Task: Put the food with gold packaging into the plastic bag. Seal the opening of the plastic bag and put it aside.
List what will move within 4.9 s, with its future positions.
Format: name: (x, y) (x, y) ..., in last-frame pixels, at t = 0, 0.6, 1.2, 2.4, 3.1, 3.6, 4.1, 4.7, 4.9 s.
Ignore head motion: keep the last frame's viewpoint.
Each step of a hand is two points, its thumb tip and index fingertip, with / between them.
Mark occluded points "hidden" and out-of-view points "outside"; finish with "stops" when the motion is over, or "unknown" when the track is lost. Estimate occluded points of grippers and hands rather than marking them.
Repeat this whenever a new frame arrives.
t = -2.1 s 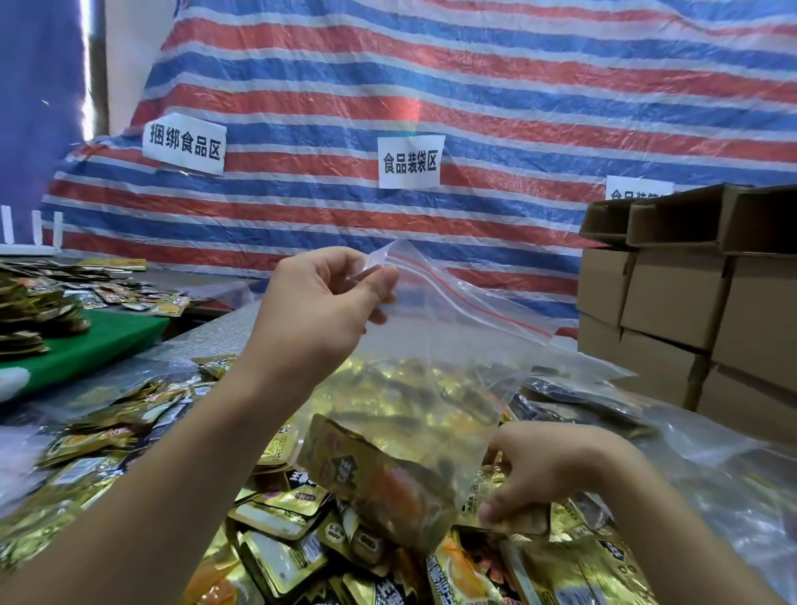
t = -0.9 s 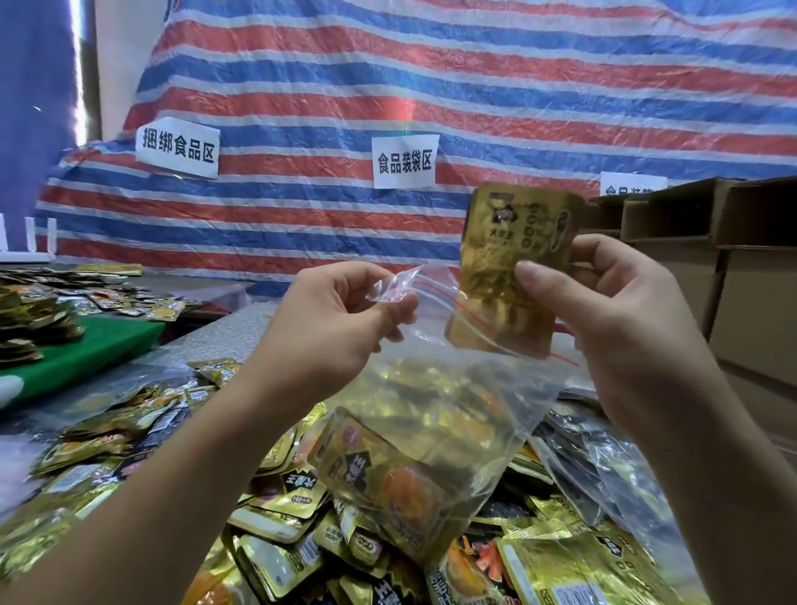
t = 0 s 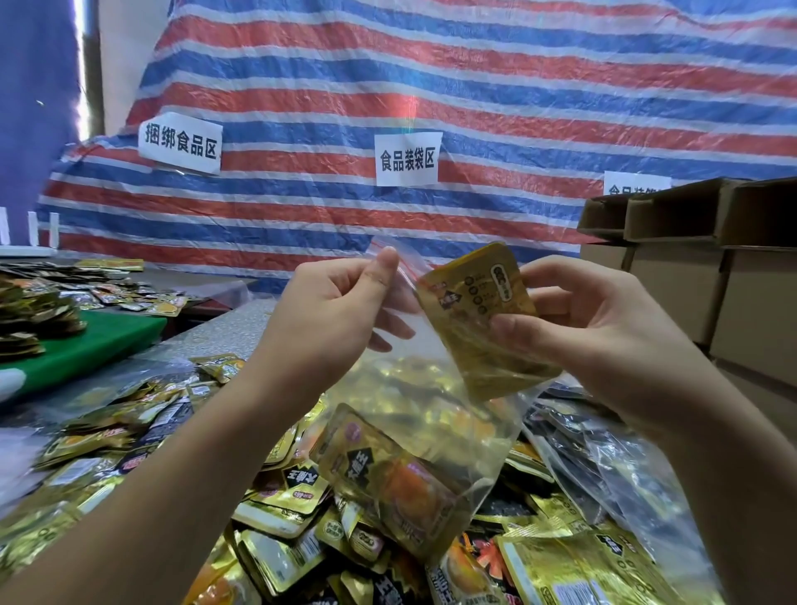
clear zip bag: (423, 399) (430, 409) (426, 407) hidden hidden hidden hidden (400, 397) (392, 399)
gold snack packet: (486, 321) (423, 472) (443, 473) (451, 533) (452, 536) (456, 527) (450, 528) (376, 486) (368, 483)
left hand: (390, 248)/(413, 302) (406, 250)/(430, 291) (375, 238)/(403, 278) (475, 279)/(472, 324) (479, 301)/(479, 334) (477, 294)/(472, 322) (463, 293)/(465, 328) (342, 243)/(352, 277) (326, 244)/(339, 275)
right hand: (499, 334)/(487, 300) (489, 318)/(472, 307) (480, 308)/(487, 321) (472, 313)/(473, 340) (474, 319)/(475, 348) (484, 308)/(468, 336) (465, 311)/(469, 339) (490, 320)/(501, 346) (491, 320)/(504, 346)

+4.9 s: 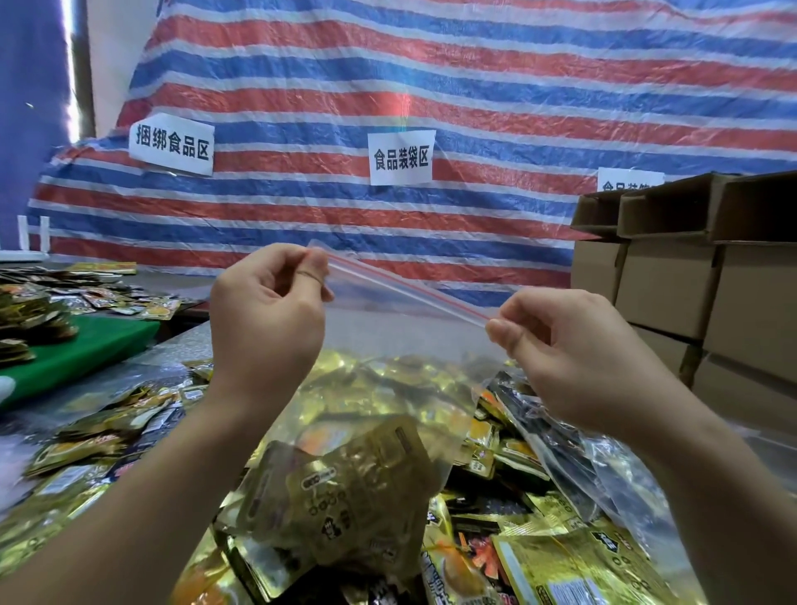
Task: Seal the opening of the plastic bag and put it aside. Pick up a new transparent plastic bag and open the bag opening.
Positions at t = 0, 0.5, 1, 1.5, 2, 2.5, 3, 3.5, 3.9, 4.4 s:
clear zip bag: (374, 405) (399, 402) (379, 466) (598, 356) (595, 388) stops
gold snack packet: (361, 486) (376, 494) (368, 528) hidden hidden hidden hidden hidden hidden hidden
clear zip bag: hidden hidden hidden hidden hidden hidden hidden hidden outside (466, 345)
left hand: (315, 245)/(329, 277) (354, 254)/(364, 276) (422, 302)/(427, 324) (403, 289)/(404, 288) (405, 307)/(416, 317) (367, 407)/(334, 413) (330, 363)/(310, 379) (38, 450)/(19, 459) (53, 413)/(41, 428) (462, 351)/(476, 348)
right hand: (483, 319)/(496, 345) (489, 298)/(475, 293) (388, 442)/(389, 436) (568, 340)/(561, 340) (559, 321)/(561, 339) (461, 347)/(458, 375) (448, 351)/(444, 380) (403, 386)/(402, 417) (390, 401)/(390, 432) (487, 302)/(410, 361)

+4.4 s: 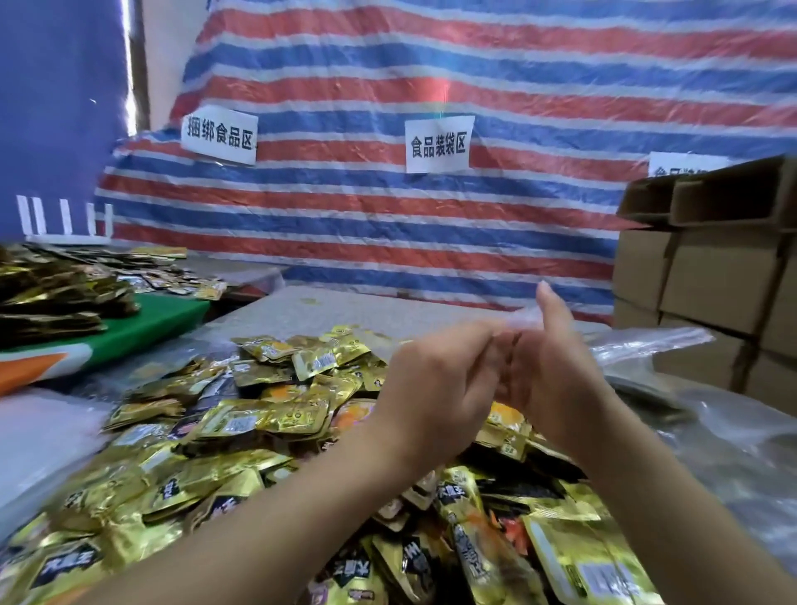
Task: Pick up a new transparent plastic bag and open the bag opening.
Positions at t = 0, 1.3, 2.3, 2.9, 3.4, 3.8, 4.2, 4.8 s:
clear zip bag: (504, 327) (500, 404) (506, 343) (471, 365) (513, 373) (489, 342) (425, 339) (432, 397)
left hand: (500, 332)/(514, 331) (489, 334)/(467, 349) (497, 352)/(476, 361) (426, 314)/(428, 304) (519, 389)/(514, 329) (448, 299)/(438, 317) (374, 214)/(344, 293) (410, 264)/(370, 330)
right hand: (526, 287)/(447, 343) (472, 336)/(463, 354) (483, 327)/(473, 351) (511, 338)/(526, 382) (524, 323)/(526, 372) (558, 263)/(535, 330) (480, 390)/(473, 407) (432, 420)/(431, 406)

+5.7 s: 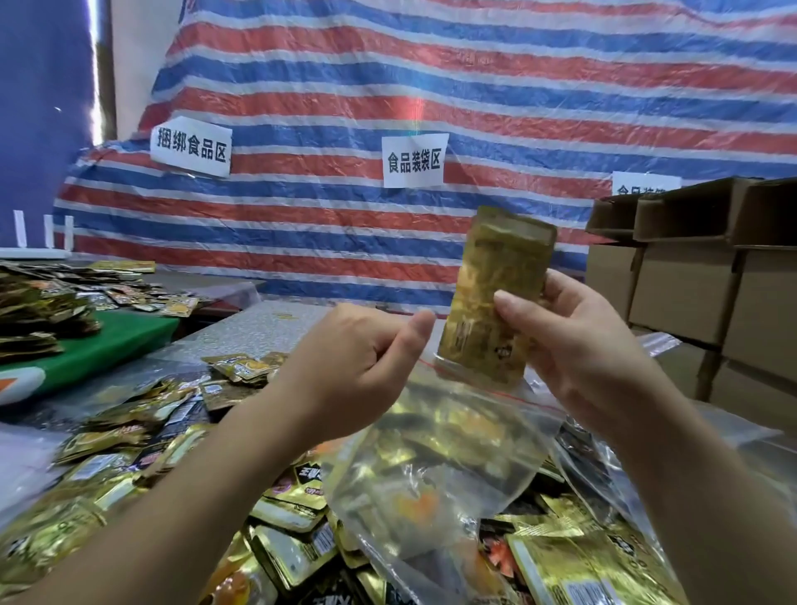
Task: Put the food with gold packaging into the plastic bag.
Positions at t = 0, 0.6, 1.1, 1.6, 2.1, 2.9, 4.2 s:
clear zip bag: (436, 468) (432, 474) (398, 439) (391, 440) (397, 445) (395, 466) (395, 479)
gold snack packet: (498, 297) (470, 411) (384, 565) (374, 550) (373, 560) (372, 567) (373, 572)
bunch of gold snack packets: hidden hidden hidden hidden hidden (461, 351) (461, 374)
left hand: (429, 310)/(385, 372) (431, 306)/(398, 368) (365, 226)/(326, 314) (344, 233)/(322, 321) (357, 242)/(343, 328) (393, 274)/(351, 346) (409, 289)/(382, 351)
right hand: (504, 300)/(483, 279) (466, 404)/(471, 421) (473, 301)/(465, 326) (445, 393)/(434, 402) (394, 520)/(416, 497) (442, 361)/(434, 359) (482, 377)/(448, 354)

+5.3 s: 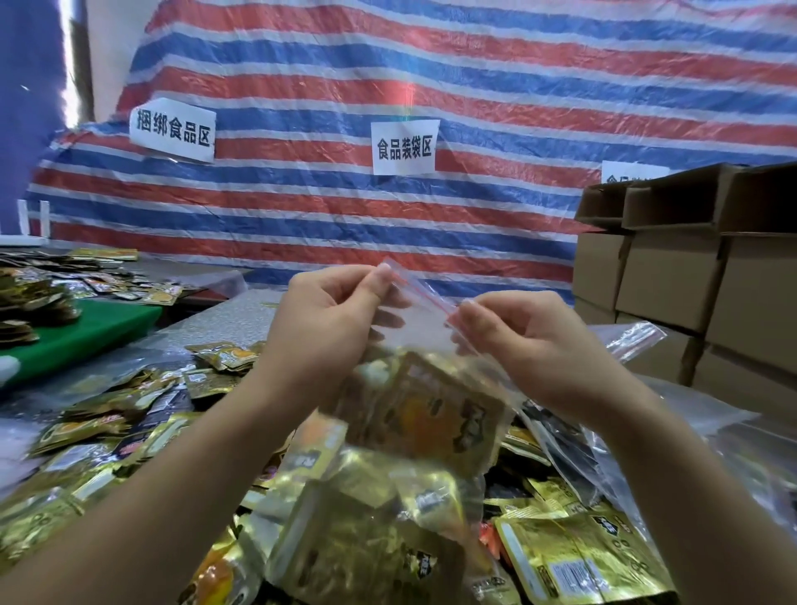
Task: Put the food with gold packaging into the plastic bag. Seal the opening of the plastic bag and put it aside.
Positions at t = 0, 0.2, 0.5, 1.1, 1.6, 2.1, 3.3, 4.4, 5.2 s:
clear zip bag: (398, 437) (408, 413) (418, 417) (434, 427) (436, 434) (429, 417) (374, 420) (605, 344) (597, 358)
gold snack packet: (367, 551) (372, 563) (388, 572) (396, 572) (398, 574) (398, 567) (355, 523) hidden hidden
bunch of gold snack packets: (423, 412) (403, 491) (409, 495) (415, 506) (417, 508) (412, 503) (367, 470) hidden hidden
left hand: (383, 265)/(407, 294) (379, 241)/(406, 262) (388, 253)/(413, 273) (432, 279)/(439, 306) (435, 289)/(443, 316) (390, 260)/(400, 291) (363, 280)/(375, 312) (401, 314)/(416, 331) (350, 331)/(344, 357)
right hand: (453, 309)/(442, 332) (461, 321)/(455, 311) (466, 297)/(459, 286) (441, 298)/(442, 321) (439, 306)/(441, 324) (445, 309)/(453, 331) (382, 416)/(409, 300) (521, 327)/(507, 328) (461, 322)/(459, 359)

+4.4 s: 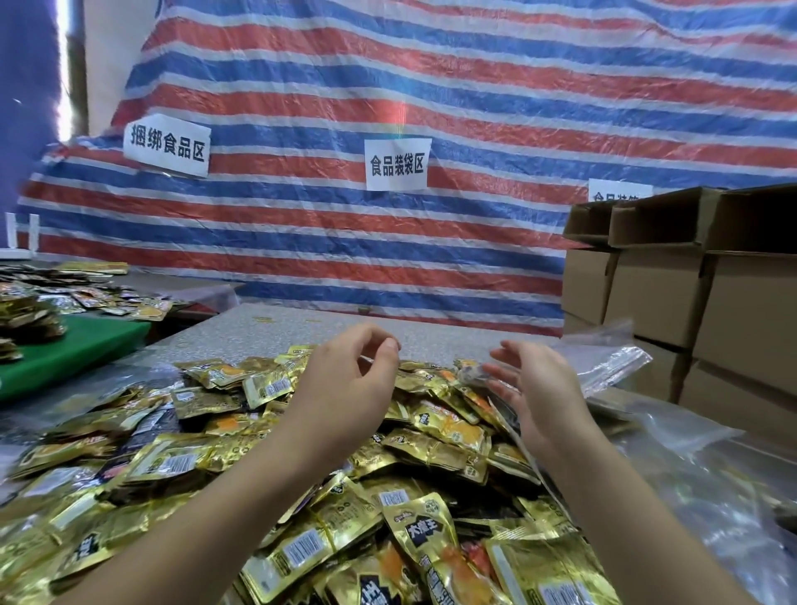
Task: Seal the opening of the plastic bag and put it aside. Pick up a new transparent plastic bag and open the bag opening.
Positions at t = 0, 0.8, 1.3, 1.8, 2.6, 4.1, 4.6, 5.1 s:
clear zip bag: (592, 364) (584, 382) stops
clear zip bag: hidden hidden hidden outside (383, 371) (458, 388) (455, 393) (434, 377)
left hand: (391, 336)/(405, 352) (340, 351)/(334, 377) (27, 451)/(27, 463) outside (443, 380)/(450, 376) (428, 392)/(409, 403) (420, 395)/(406, 412) (361, 332)/(369, 358)
right hand: (510, 346)/(496, 347) (451, 343)/(448, 380) (414, 378)/(411, 373) (399, 374)/(393, 384) (458, 334)/(418, 366) (427, 386)/(415, 393) (412, 390)/(409, 403) (486, 347)/(486, 370)

